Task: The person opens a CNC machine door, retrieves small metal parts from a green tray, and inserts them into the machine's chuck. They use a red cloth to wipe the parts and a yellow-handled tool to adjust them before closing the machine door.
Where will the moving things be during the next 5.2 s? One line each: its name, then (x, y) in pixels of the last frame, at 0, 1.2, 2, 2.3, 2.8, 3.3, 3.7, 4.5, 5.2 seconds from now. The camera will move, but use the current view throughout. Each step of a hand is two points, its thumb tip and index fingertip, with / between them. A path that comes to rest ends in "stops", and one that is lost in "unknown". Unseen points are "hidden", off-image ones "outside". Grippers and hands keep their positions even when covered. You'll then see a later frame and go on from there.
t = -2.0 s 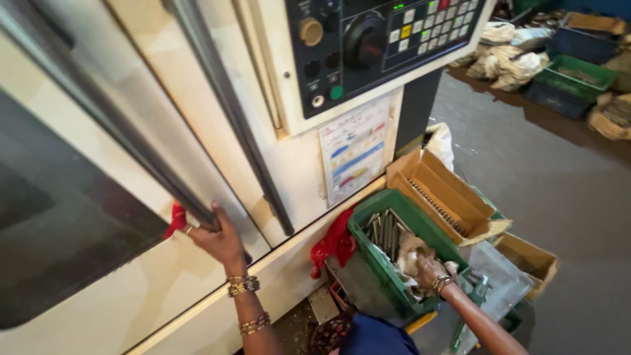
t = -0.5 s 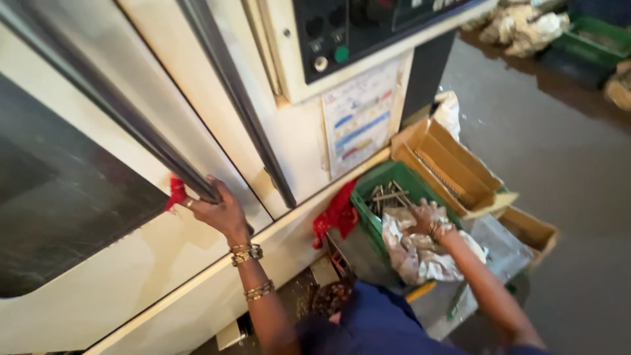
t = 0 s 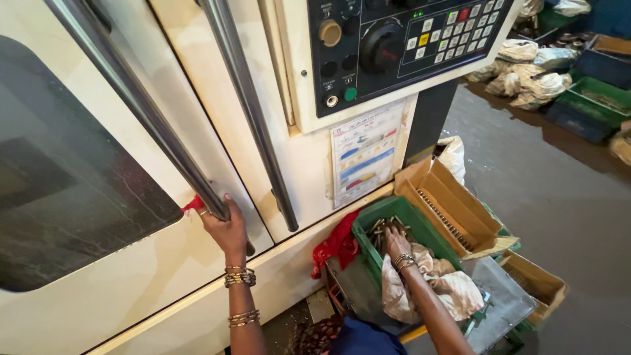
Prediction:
cream sliding machine door with window and bar handle: (108, 168) (123, 191) (107, 173) (106, 172) (119, 184) (115, 169) (117, 167) (117, 176) (129, 190)
short hollow steel tube: hidden (402, 207) (393, 225) (399, 222) (393, 212) (393, 219) (400, 247) (400, 245) (421, 251)
left hand: (227, 195)/(209, 188) (234, 202)/(225, 204) (233, 198)/(222, 190) (230, 201)/(222, 194) stops
right hand: (384, 234)/(382, 222) (413, 203)/(408, 198) (389, 226)/(390, 225) (413, 215)/(404, 215) (405, 202)/(396, 201) (388, 226)/(393, 226) (395, 240)/(397, 234) (393, 241)/(395, 239) (418, 246)/(418, 237)

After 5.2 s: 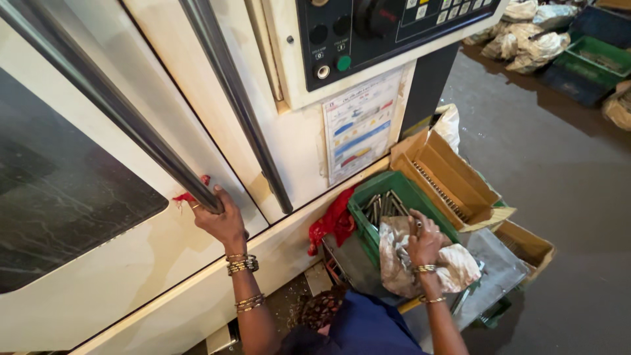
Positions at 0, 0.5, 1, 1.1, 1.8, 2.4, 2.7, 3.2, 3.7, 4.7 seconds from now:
cream sliding machine door with window and bar handle: (99, 177) (84, 179) (66, 155) (62, 158) (51, 163) (47, 170) (53, 166) (38, 168) (10, 194) outside
short hollow steel tube: (415, 226) (411, 252) (410, 246) stops
left hand: (216, 186)/(205, 180) (223, 189)/(211, 185) (225, 189)/(212, 182) (214, 174)/(205, 169) (213, 155)/(222, 160) (216, 155)/(225, 163) (218, 156)/(224, 171) (200, 161)/(205, 170) (164, 178)/(178, 183) (71, 222)/(68, 226)
right hand: (413, 222)/(412, 212) (411, 263)/(407, 246) (413, 246)/(418, 244) (409, 248)/(414, 246) (391, 249)/(404, 251) (388, 245)/(406, 267) (389, 248)/(408, 267) (392, 243)/(407, 262) (397, 244)/(413, 263) (396, 241)/(412, 264)

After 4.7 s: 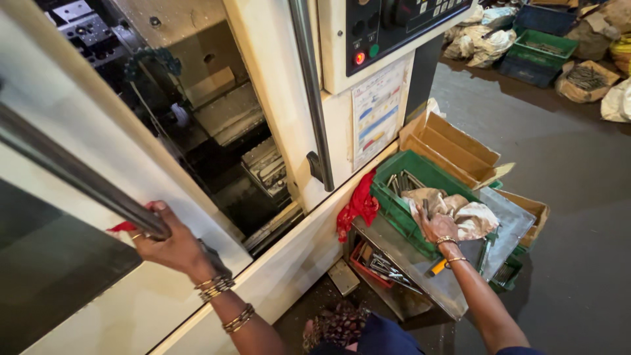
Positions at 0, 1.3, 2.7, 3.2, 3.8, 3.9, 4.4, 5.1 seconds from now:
cream sliding machine door with window and bar handle: (74, 227) outside outside outside outside outside outside outside
left hand: (159, 201)/(153, 208) (6, 332)/(14, 334) outside outside outside outside outside outside
right hand: (418, 206)/(434, 227) (174, 199)/(173, 202) (122, 165)/(120, 168) (126, 162)/(126, 163) (127, 162)/(129, 164) (123, 160)/(125, 160) (125, 161)/(128, 163) (126, 161)/(130, 163)

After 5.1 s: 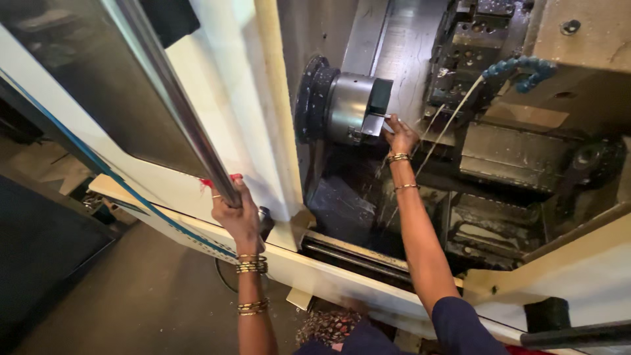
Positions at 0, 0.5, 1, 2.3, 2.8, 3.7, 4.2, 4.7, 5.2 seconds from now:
cream sliding machine door with window and bar handle: (143, 113) (142, 112) (141, 107) (167, 119) (167, 116) (199, 111) (266, 192) (294, 183) (364, 193)
long thin steel rod: (382, 115) (388, 117) (395, 116) (393, 118) (393, 117) (423, 132) (423, 132) (423, 132) hidden
left hand: (238, 178)/(235, 177) (243, 180)/(240, 181) (240, 177)/(237, 178) (239, 179)/(235, 180) (239, 179)/(236, 182) (276, 193)/(276, 193) (285, 196)/(284, 200) (313, 197)/(313, 200) (413, 254)/(409, 256)
right hand: (393, 115)/(392, 116) (402, 116)/(400, 118) (399, 112)/(398, 113) (394, 111)/(390, 117) (395, 112)/(391, 117) (392, 203)/(396, 200) outside outside outside

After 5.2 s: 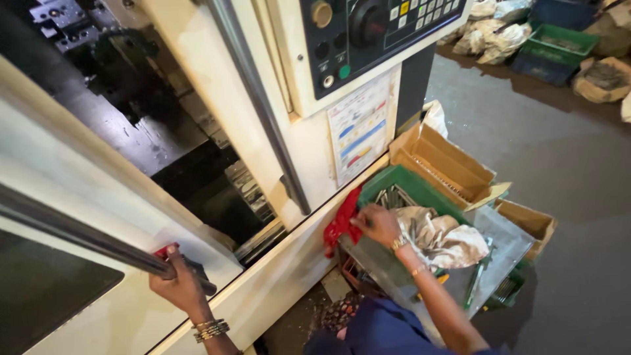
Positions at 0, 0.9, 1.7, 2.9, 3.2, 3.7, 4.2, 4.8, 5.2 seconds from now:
cream sliding machine door with window and bar handle: (74, 256) (133, 185) (103, 210) (100, 191) (99, 195) (98, 193) (98, 196) (95, 196) (93, 205)
left hand: (171, 246)/(176, 249) (239, 192)/(240, 195) (258, 213)/(246, 204) (265, 205)/(249, 201) (263, 207)/(245, 199) stops
right hand: (351, 221)/(362, 220) (387, 229)/(392, 224) (390, 231)/(400, 228) (387, 235)/(398, 222) (386, 234)/(398, 227) (385, 233)/(397, 231) (385, 233)/(396, 232) (385, 232)/(395, 226) (386, 231)/(397, 227)

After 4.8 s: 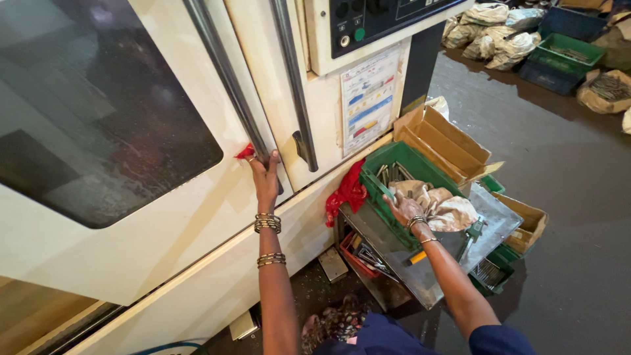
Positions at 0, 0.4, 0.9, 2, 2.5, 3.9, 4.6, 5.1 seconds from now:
cream sliding machine door with window and bar handle: (138, 123) (136, 132) (136, 130) (140, 135) (152, 132) (168, 140) (157, 144) (160, 138)
short hollow steel tube: (410, 196) (410, 196) (410, 196) (410, 196) hidden (428, 178) (415, 160) (418, 153)
left hand: (275, 153)/(257, 148) (277, 153)/(259, 148) (278, 151)/(259, 146) (276, 153)/(255, 147) (275, 159)/(267, 157) (277, 159)/(264, 153) (274, 162)/(263, 158) (274, 161)/(257, 154)
right hand: (384, 197)/(393, 195) (385, 196)/(396, 196) (385, 195)/(395, 195) (385, 195)/(395, 194) (393, 197)/(398, 200) (426, 185)/(431, 177) (424, 164)/(417, 158) (413, 164)/(420, 151)

